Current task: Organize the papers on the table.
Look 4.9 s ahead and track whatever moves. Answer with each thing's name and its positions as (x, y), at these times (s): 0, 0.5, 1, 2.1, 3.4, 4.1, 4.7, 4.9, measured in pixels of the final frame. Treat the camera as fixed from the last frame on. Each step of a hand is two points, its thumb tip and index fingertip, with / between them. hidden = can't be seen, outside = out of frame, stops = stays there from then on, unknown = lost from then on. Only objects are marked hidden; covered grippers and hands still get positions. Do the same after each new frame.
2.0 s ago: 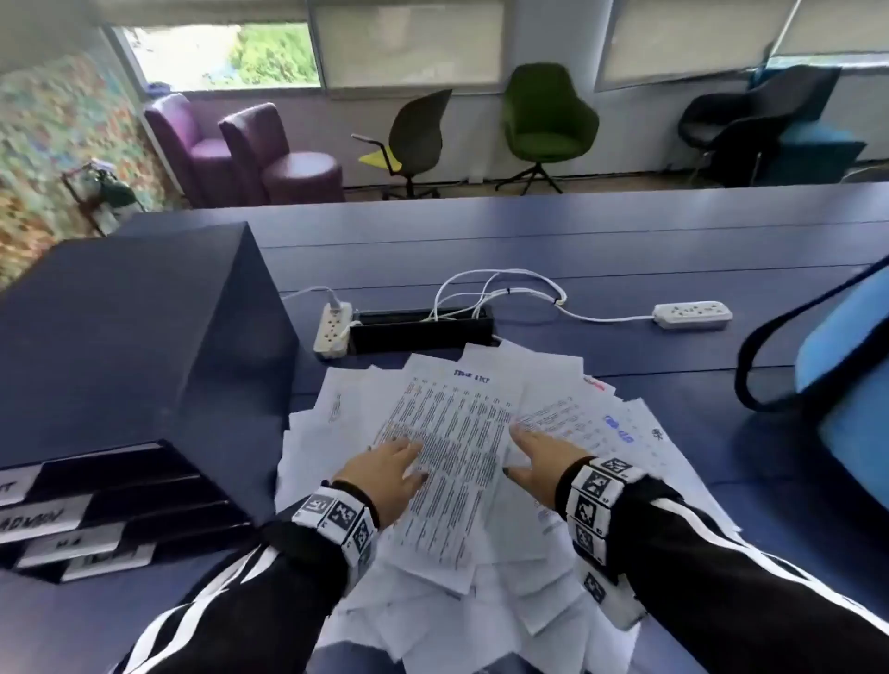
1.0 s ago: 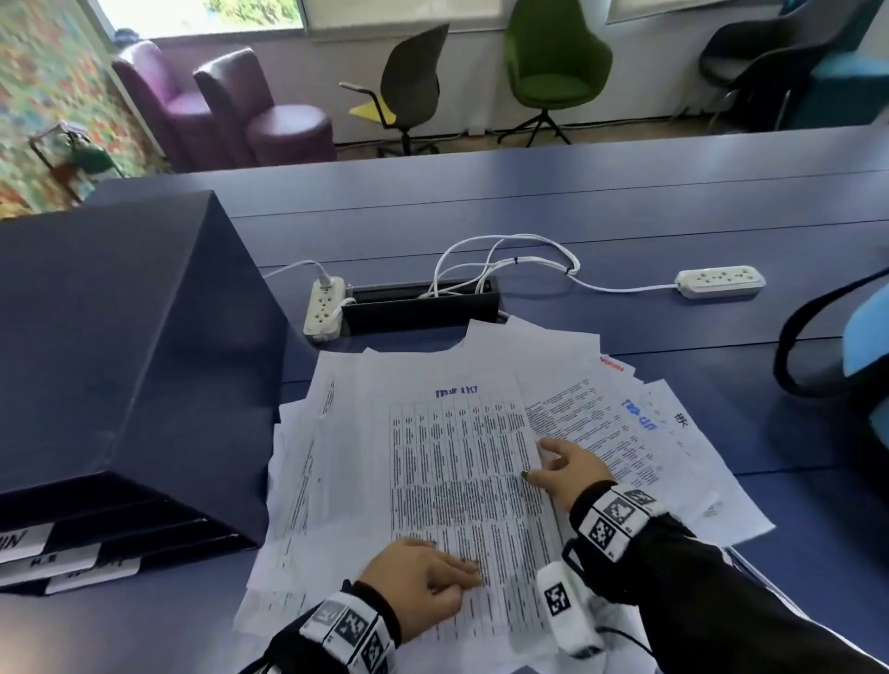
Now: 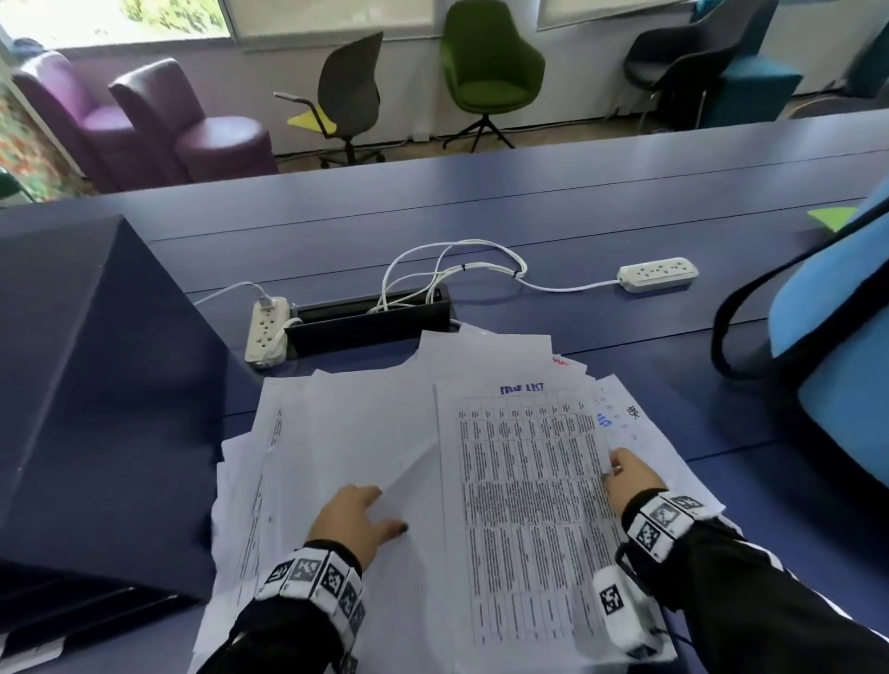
printed task list sheets with blue heading: (535, 511) (529, 500) (532, 497) (546, 522) (557, 507) (431, 532) (429, 536) (426, 529)
printed sheet marked H.R.: (382, 466) (358, 475) (289, 373) (384, 475) (303, 471) (256, 482) stops
task list sheet with bright blue heading: (570, 448) (570, 448) (570, 448) (570, 448) (570, 448) (570, 448) (575, 487) (573, 493)
left hand: (404, 518)/(380, 501) (284, 453)/(291, 444) (209, 384)/(218, 369) (397, 520)/(405, 518) (418, 466)/(412, 452) (359, 513)/(353, 499) (356, 508)/(348, 492) (351, 503)/(337, 491)
right hand: (611, 473)/(605, 471) (603, 472)/(605, 472) (602, 472)/(603, 472) (595, 476)/(597, 473) (632, 473)/(614, 463) (626, 480)/(639, 442) (607, 463)/(604, 443) (603, 486)/(618, 480)

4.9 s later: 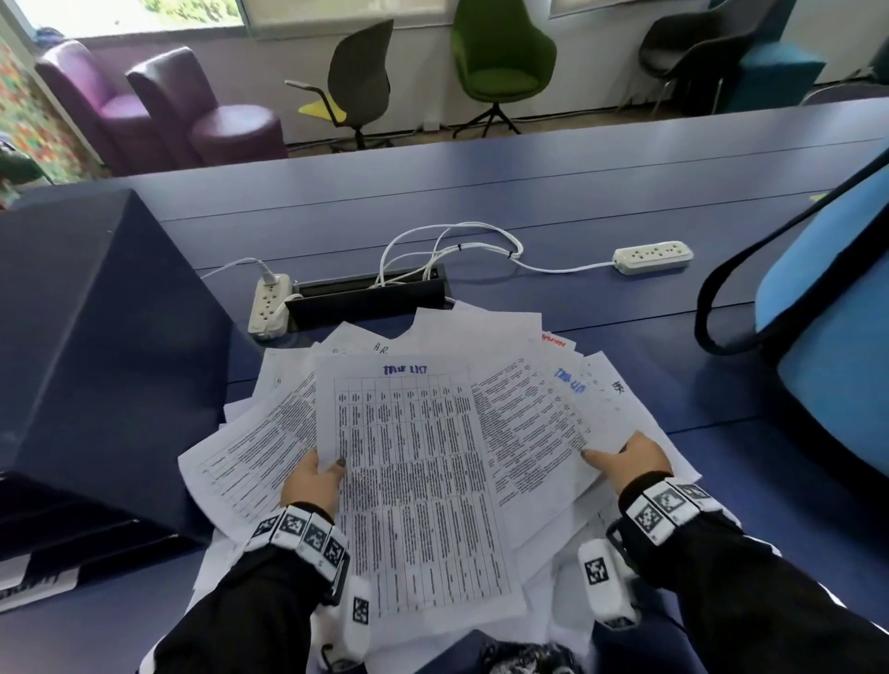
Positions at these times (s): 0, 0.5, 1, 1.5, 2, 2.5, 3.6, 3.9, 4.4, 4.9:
printed task list sheets with blue heading: (413, 489) (383, 467) (325, 495) (378, 509) (353, 497) (351, 494) (355, 494) (356, 492) (318, 558) (349, 539)
task list sheet with bright blue heading: (535, 438) (528, 382) (446, 431) hidden hidden hidden hidden hidden hidden hidden
printed table sheet marked H.R.: hidden hidden hidden (527, 405) (527, 405) hidden (471, 390) (431, 250) (404, 457) (406, 423)
left hand: (342, 462)/(329, 452) (310, 451)/(302, 437) (302, 443)/(278, 425) (305, 456)/(299, 437) (293, 464)/(284, 451) (286, 457)/(282, 449) (278, 463)/(283, 454) (278, 455)/(282, 462) (277, 458)/(277, 459) (274, 456)/(279, 455)
right hand: (582, 452)/(597, 448) (604, 364)/(597, 343) (521, 322)/(511, 297) (460, 438)/(465, 423) (479, 451)/(490, 438) (524, 413)/(526, 413) (534, 386)/(537, 386) (516, 311)/(498, 295) (513, 463)/(496, 452) (516, 435)/(486, 436)

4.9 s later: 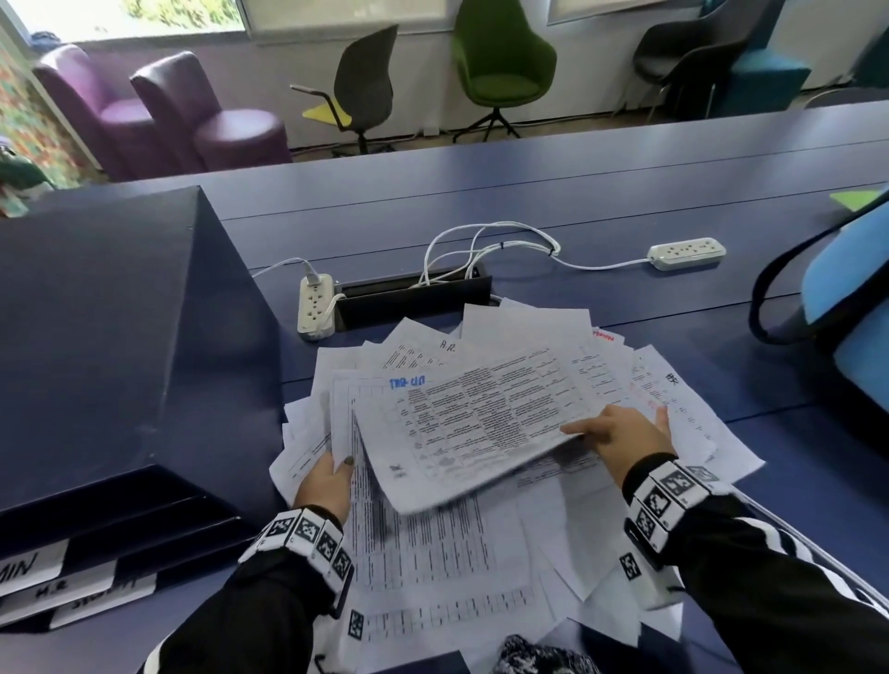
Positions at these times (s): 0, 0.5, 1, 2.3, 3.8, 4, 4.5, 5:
printed task list sheets with blue heading: (424, 535) (350, 344) (323, 279) (437, 470) (393, 394) (400, 358) (444, 355) (477, 489)
printed table sheet marked H.R.: (479, 417) (505, 396) (504, 444) hidden hidden hidden hidden hidden
printed table sheet: hidden hidden hidden (580, 390) (543, 447) (543, 468) (543, 468) hidden
white sheet with H.R. heading: hidden hidden hidden (575, 321) (575, 321) (575, 321) (575, 321) (605, 361)
left hand: (346, 454)/(345, 453) (291, 358)/(290, 341) (247, 317)/(247, 303) (359, 449)/(355, 441) (310, 378)/(319, 381) (303, 345)/(313, 347) (341, 338)/(349, 332) (404, 462)/(392, 444)
right hand: (590, 426)/(558, 428) (535, 469)/(522, 467) (550, 448)/(559, 412) (659, 373)/(654, 375) (607, 371)/(592, 362) (602, 387)/(620, 351) (592, 427)/(586, 392) (586, 427)/(593, 430)

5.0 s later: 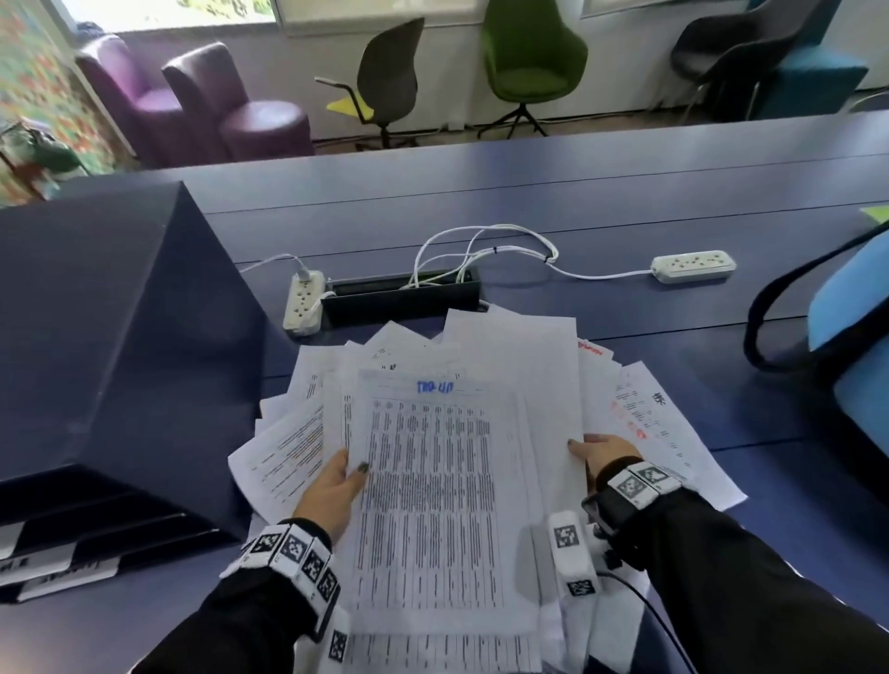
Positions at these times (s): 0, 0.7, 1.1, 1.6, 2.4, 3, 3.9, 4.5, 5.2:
printed task list sheets with blue heading: (438, 500) (411, 491) (395, 466) (311, 380) (412, 420) (434, 484) (431, 450) (392, 575) (415, 511)
white sheet with H.R. heading: (535, 389) (536, 382) (544, 306) (450, 492) hidden hidden hidden hidden hidden
task list sheet with blue marker heading: hidden hidden hidden (602, 450) (602, 450) (592, 477) (573, 323) (414, 483) (477, 497)
left hand: (365, 467)/(358, 448) (338, 459)/(342, 444) (312, 435)/(319, 432) (225, 367)/(238, 365) (324, 378)/(333, 373) (357, 442)/(356, 426) (357, 438)/(352, 415) (377, 478)/(379, 433) (363, 460)/(369, 440)
right hand: (561, 444)/(572, 447) (599, 399)/(601, 392) (597, 349)/(577, 316) (436, 533)/(429, 481) (532, 484)/(549, 459) (655, 488)/(700, 469) (553, 363)/(547, 361) (453, 444)/(468, 395) (556, 435)/(574, 433)

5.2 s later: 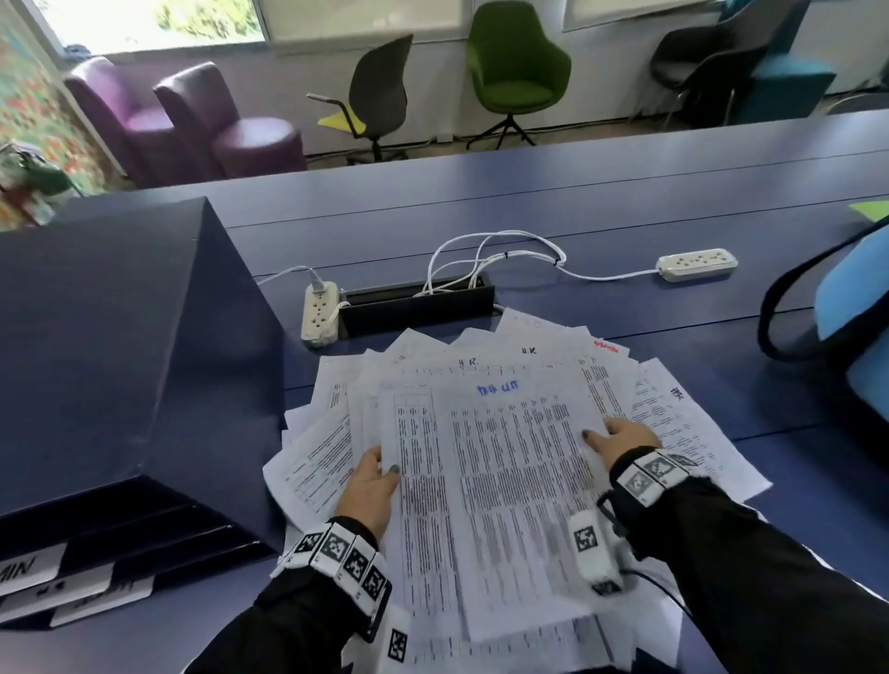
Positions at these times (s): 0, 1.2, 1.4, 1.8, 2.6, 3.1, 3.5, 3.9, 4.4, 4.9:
printed task list sheets with blue heading: (451, 514) (449, 512) (443, 515) (443, 516) (430, 507) (397, 447) (395, 475) (402, 485) (422, 522) (425, 515)
printed sheet with bold H.R. heading: (569, 359) (569, 359) (584, 441) (598, 443) (611, 328) (570, 429) (524, 508) (515, 530) (527, 512) (542, 492)
left hand: (396, 465)/(400, 445) (393, 486)/(375, 446) (382, 491)/(365, 451) (385, 489)/(365, 452) (359, 477)/(354, 437) (326, 441)/(316, 398) (324, 454)/(324, 413) (335, 464)/(330, 422) (356, 485)/(363, 448) (364, 466)/(362, 447)
right hand: (583, 432)/(599, 430) (557, 497)/(530, 473) (593, 459)/(568, 438) (615, 448)/(631, 441) (649, 298)/(632, 281) (581, 384)/(576, 355) (536, 484)/(535, 473) (535, 463)/(528, 481) (533, 437)/(522, 413) (535, 446)/(516, 439)

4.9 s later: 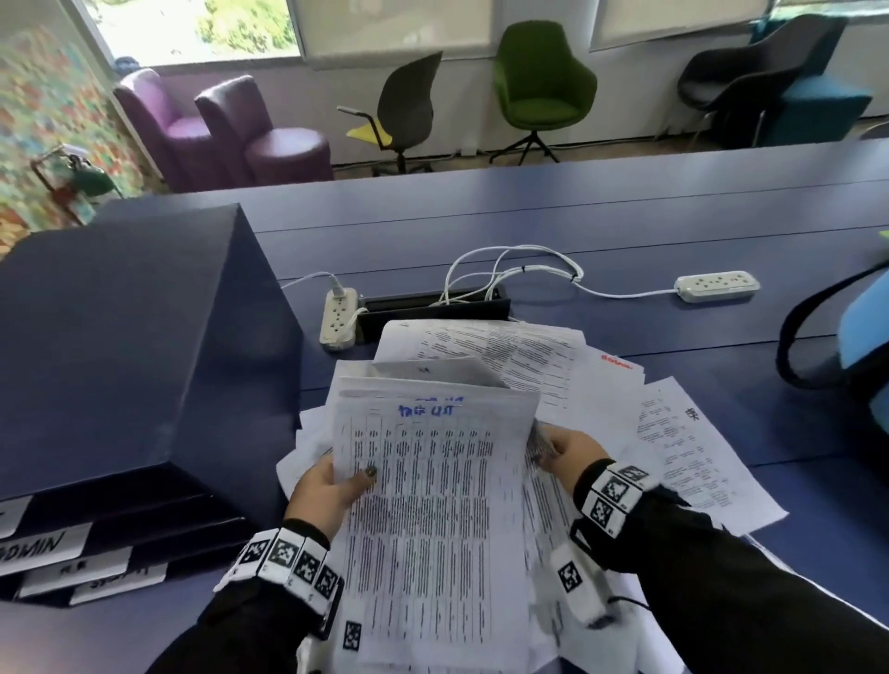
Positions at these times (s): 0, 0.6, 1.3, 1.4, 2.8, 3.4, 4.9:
printed task list sheets with blue heading: (431, 521) (429, 493) (460, 473) (466, 470) (424, 533) (440, 535) (432, 506)
printed sheet with bold H.R. heading: (545, 500) (559, 310) (498, 299) (490, 297) hidden hidden hidden
sheet with red security heading: hidden hidden hidden hidden (552, 473) (557, 478) (563, 413)
left hand: (374, 469)/(373, 450) (376, 439)/(371, 419) unknown
right hand: (543, 460)/(525, 452) (604, 384)/(594, 357) unknown

